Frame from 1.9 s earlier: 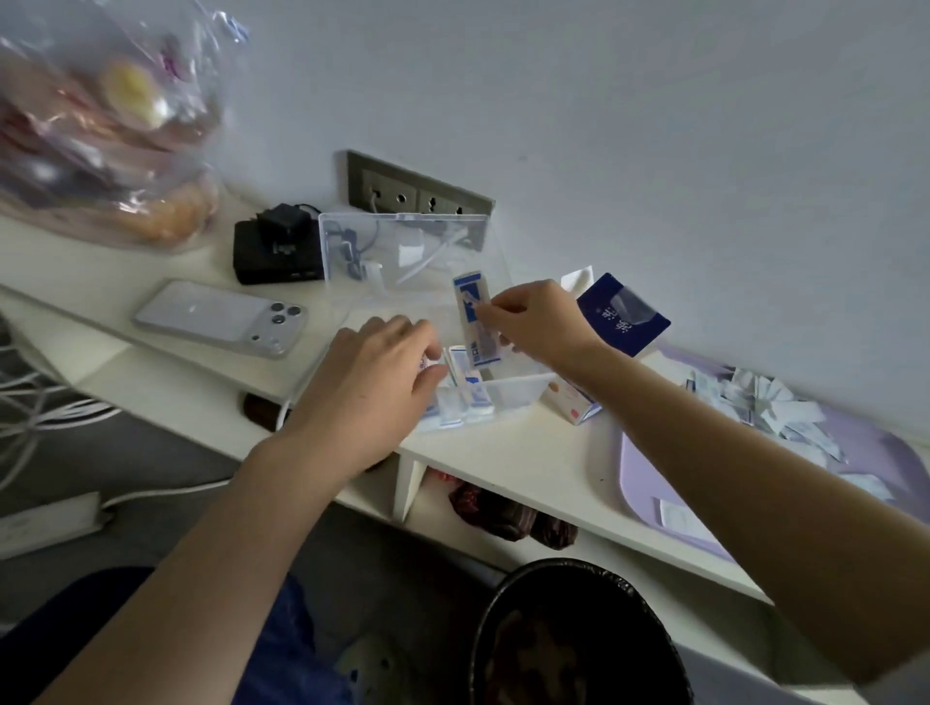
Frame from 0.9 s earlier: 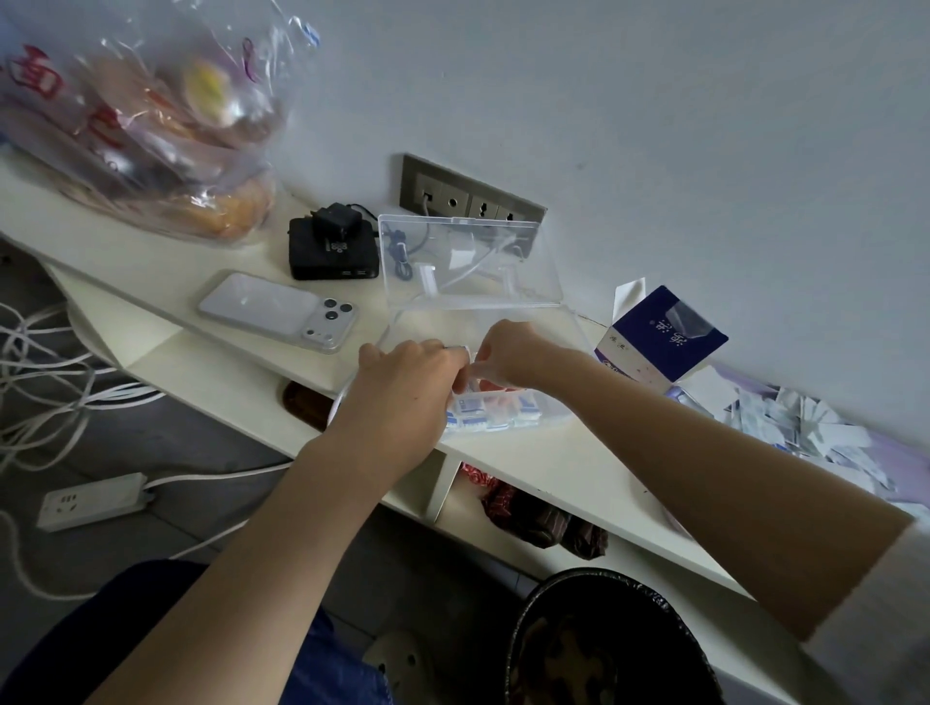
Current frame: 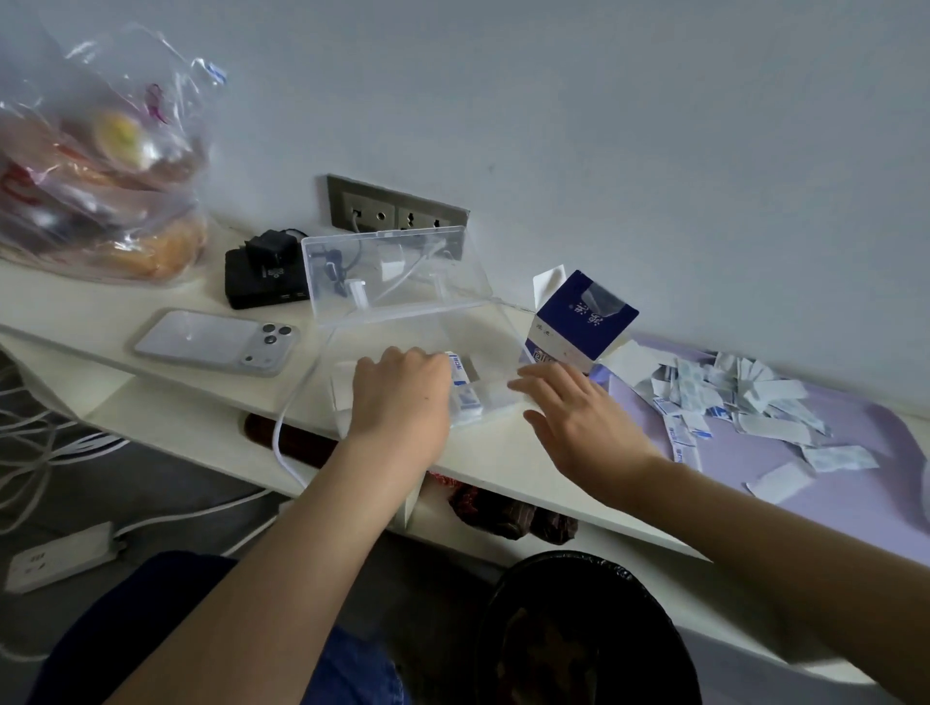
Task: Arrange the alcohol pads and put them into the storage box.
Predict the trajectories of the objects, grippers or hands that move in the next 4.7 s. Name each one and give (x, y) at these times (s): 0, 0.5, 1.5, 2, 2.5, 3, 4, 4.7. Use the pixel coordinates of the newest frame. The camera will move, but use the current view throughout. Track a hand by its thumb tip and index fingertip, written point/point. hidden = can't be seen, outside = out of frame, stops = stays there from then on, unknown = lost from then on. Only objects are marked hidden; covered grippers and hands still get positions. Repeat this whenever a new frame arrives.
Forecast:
stack of pale green-patterned pad packets: hidden (699, 386) (674, 371) (706, 395) (744, 438) (751, 424) (706, 438) (707, 443)
left hand: (426, 380)/(440, 373) (625, 412)/(631, 404) (637, 427)/(639, 406) (671, 411)/(679, 343) (716, 436)/(705, 425) (725, 444)/(715, 435) (680, 422)/(682, 409) (675, 418)/(676, 412)
right hand: (530, 421)/(517, 391) (711, 473)/(699, 439) (654, 395)/(681, 366) (719, 416)/(723, 423) (734, 444)/(727, 421) (744, 424)/(762, 404) (710, 444)/(709, 435) (701, 447)/(695, 424)

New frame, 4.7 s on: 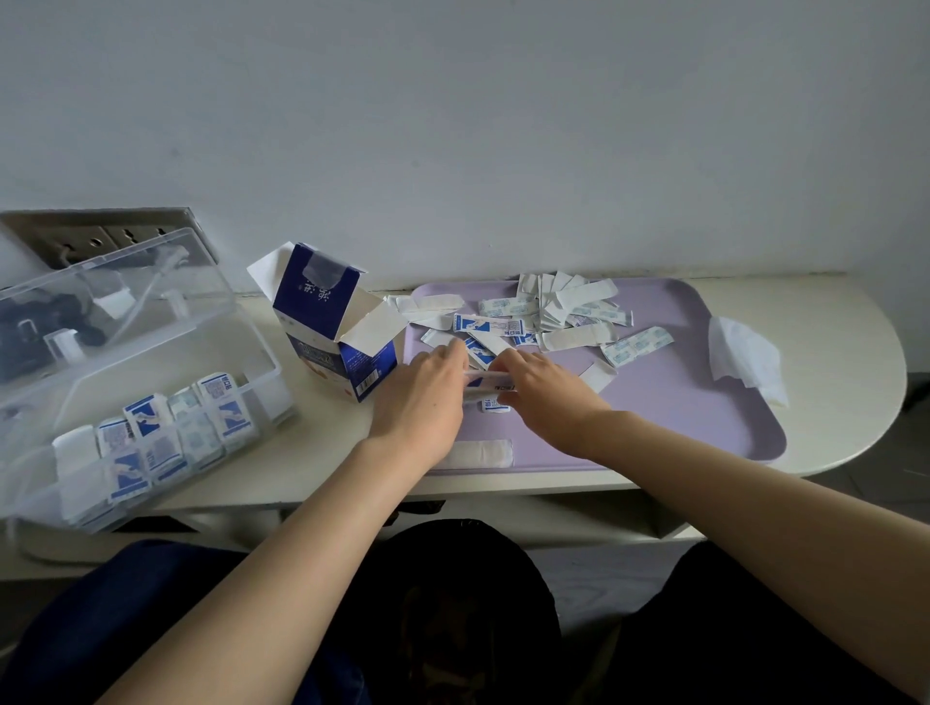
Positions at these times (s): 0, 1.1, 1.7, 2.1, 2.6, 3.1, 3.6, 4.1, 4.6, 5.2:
stack of pale green-patterned pad packets: (488, 382) (483, 391) (477, 384) (451, 399) (345, 407) (73, 371) (82, 439) (73, 465) (88, 477) (88, 477)
left hand: (455, 367)/(456, 361) (454, 393)/(455, 386) (436, 394)/(456, 375) (403, 400)/(430, 389) (322, 389)/(326, 392) (60, 407)/(55, 386) outside (1, 458)/outside outside (184, 397)/(194, 393)
right hand: (498, 385)/(492, 362) (499, 383)/(490, 369) (514, 388)/(481, 369) (507, 403)/(464, 391) (375, 400)/(362, 400) (106, 365)/(143, 391) (80, 439)/(114, 428) (78, 447)/(106, 449) (73, 421)/(99, 429) (275, 412)/(276, 401)

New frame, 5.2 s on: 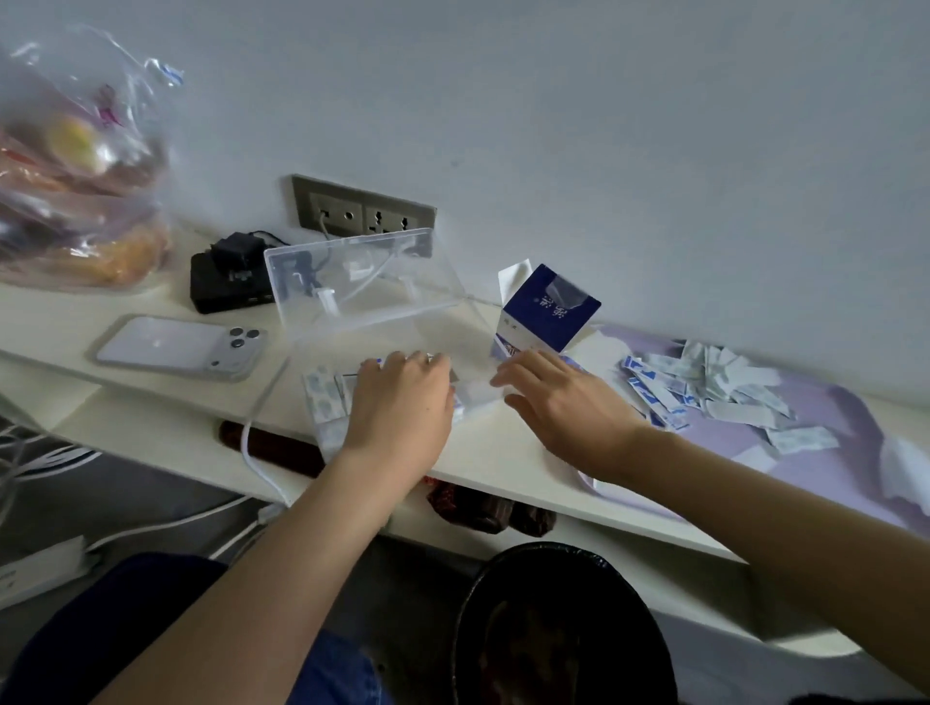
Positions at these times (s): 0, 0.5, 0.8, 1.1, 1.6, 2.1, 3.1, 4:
stack of blue-and-white pad packets: (652, 390) (652, 390) (652, 390) (646, 377) (658, 390) (672, 401) (663, 382) (676, 380)
left hand: (448, 364)/(443, 363) (623, 442)/(619, 420) (631, 451)/(625, 414) (638, 451)/(622, 417) (635, 451)/(624, 415) (635, 440)/(620, 422) (667, 393)/(660, 387) (659, 385)/(693, 383)
right hand: (507, 399)/(500, 389) (681, 430)/(696, 387) (630, 419)/(661, 351) (635, 401)/(662, 346) (667, 394)/(667, 389) (692, 407)/(672, 392) (677, 385)/(665, 379) (695, 393)/(696, 384)

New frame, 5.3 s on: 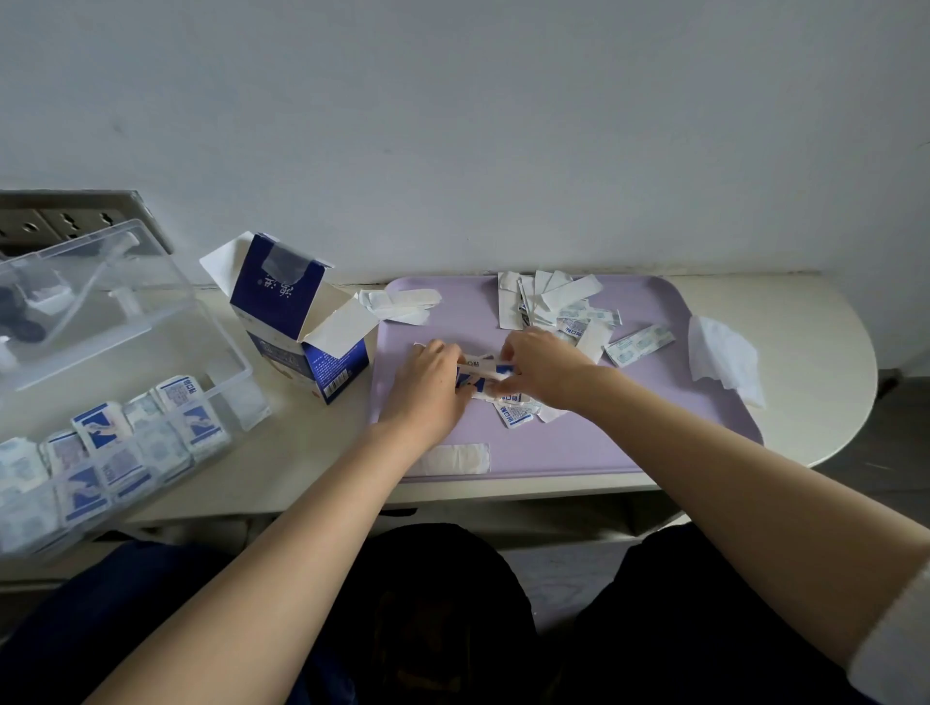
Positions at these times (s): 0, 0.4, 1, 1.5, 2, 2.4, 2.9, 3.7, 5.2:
stack of blue-and-white pad packets: (484, 369) (480, 375) (457, 401) (448, 397) (412, 431) (304, 480) outside outside outside
left hand: (471, 377)/(459, 367) (466, 372)/(465, 365) (429, 409)/(433, 403) (423, 399)/(442, 383) (384, 420)/(424, 406) (314, 437)/(353, 437) (144, 414)/(155, 420) outside outside
right hand: (486, 388)/(505, 361) (482, 368)/(487, 352) (486, 399)/(463, 378) (524, 424)/(472, 409) (472, 412)/(437, 407) (386, 449)/(373, 428) (175, 416)/(182, 410) (81, 456)/(114, 437) (110, 422)/(143, 419)

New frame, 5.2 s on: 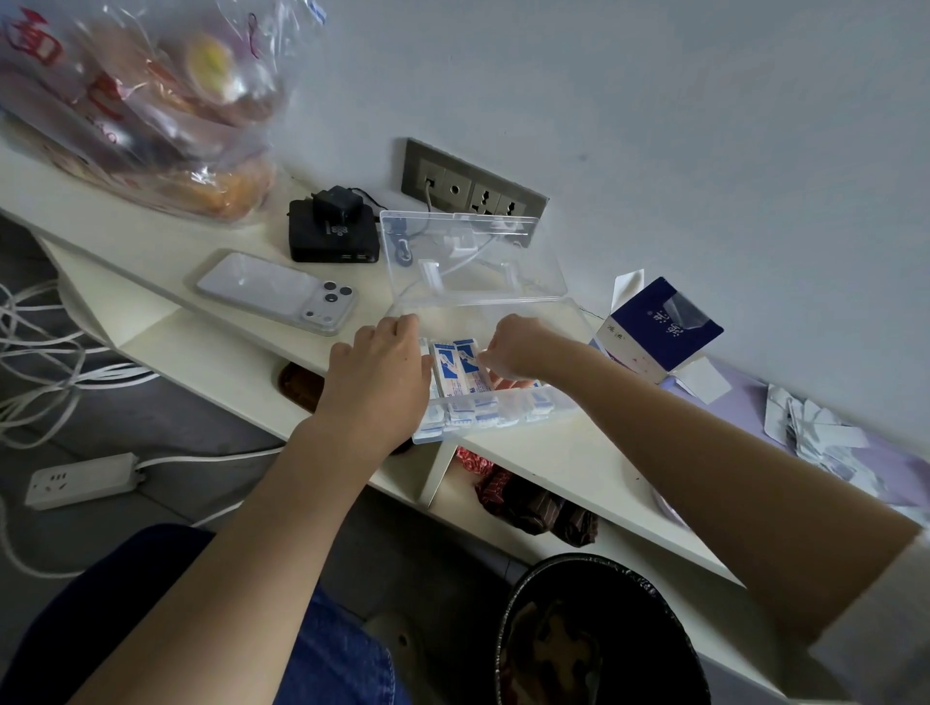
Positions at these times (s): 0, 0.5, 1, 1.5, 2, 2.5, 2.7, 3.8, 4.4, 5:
stack of white pad packets with blue print: (526, 378) (526, 378) (526, 378) (532, 378) (524, 397) (534, 393) (536, 393) (557, 384) stops
left hand: (425, 342)/(412, 309) (431, 351)/(417, 310) (500, 375)/(505, 377) (498, 377)/(492, 374) (495, 368)/(500, 372) (496, 368)/(497, 375) (498, 367)/(499, 373) (485, 368)/(498, 380) (585, 351)/(584, 332) (748, 471)/(749, 445)
right hand: (479, 358)/(488, 365) (483, 363)/(498, 379) (548, 371)/(539, 374) (534, 369)/(527, 366) (494, 386)/(518, 373) (522, 383)/(537, 372) (499, 388)/(533, 370) (507, 355)/(526, 366) (667, 430)/(654, 415) (788, 452)/(832, 419)

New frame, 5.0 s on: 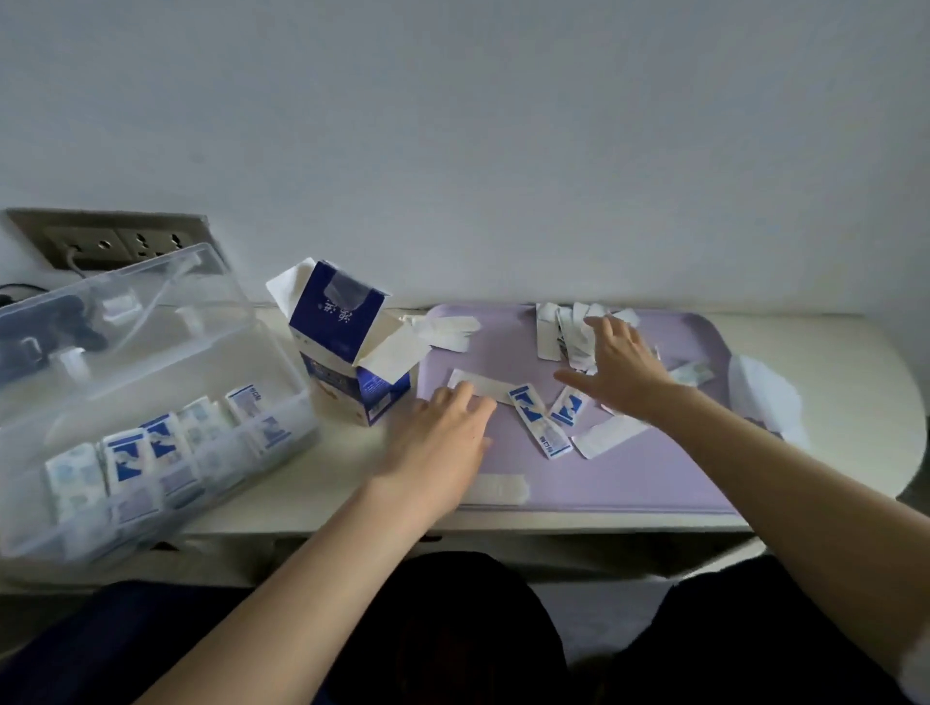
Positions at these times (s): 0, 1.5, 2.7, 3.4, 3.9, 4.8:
bunch of white and blue pad packets: (581, 334) (529, 370) (513, 394) (501, 407) (500, 401) (382, 429)
left hand: (491, 421)/(494, 389) (515, 400)/(502, 395) (484, 396)/(490, 389) (457, 414)/(460, 396) (470, 407)/(481, 398) (317, 416)/(352, 397)
right hand: (556, 370)/(590, 317) (541, 373)/(533, 376) (535, 394)/(523, 382) (531, 405)/(512, 383) (514, 405)/(502, 397) (371, 428)/(368, 423)

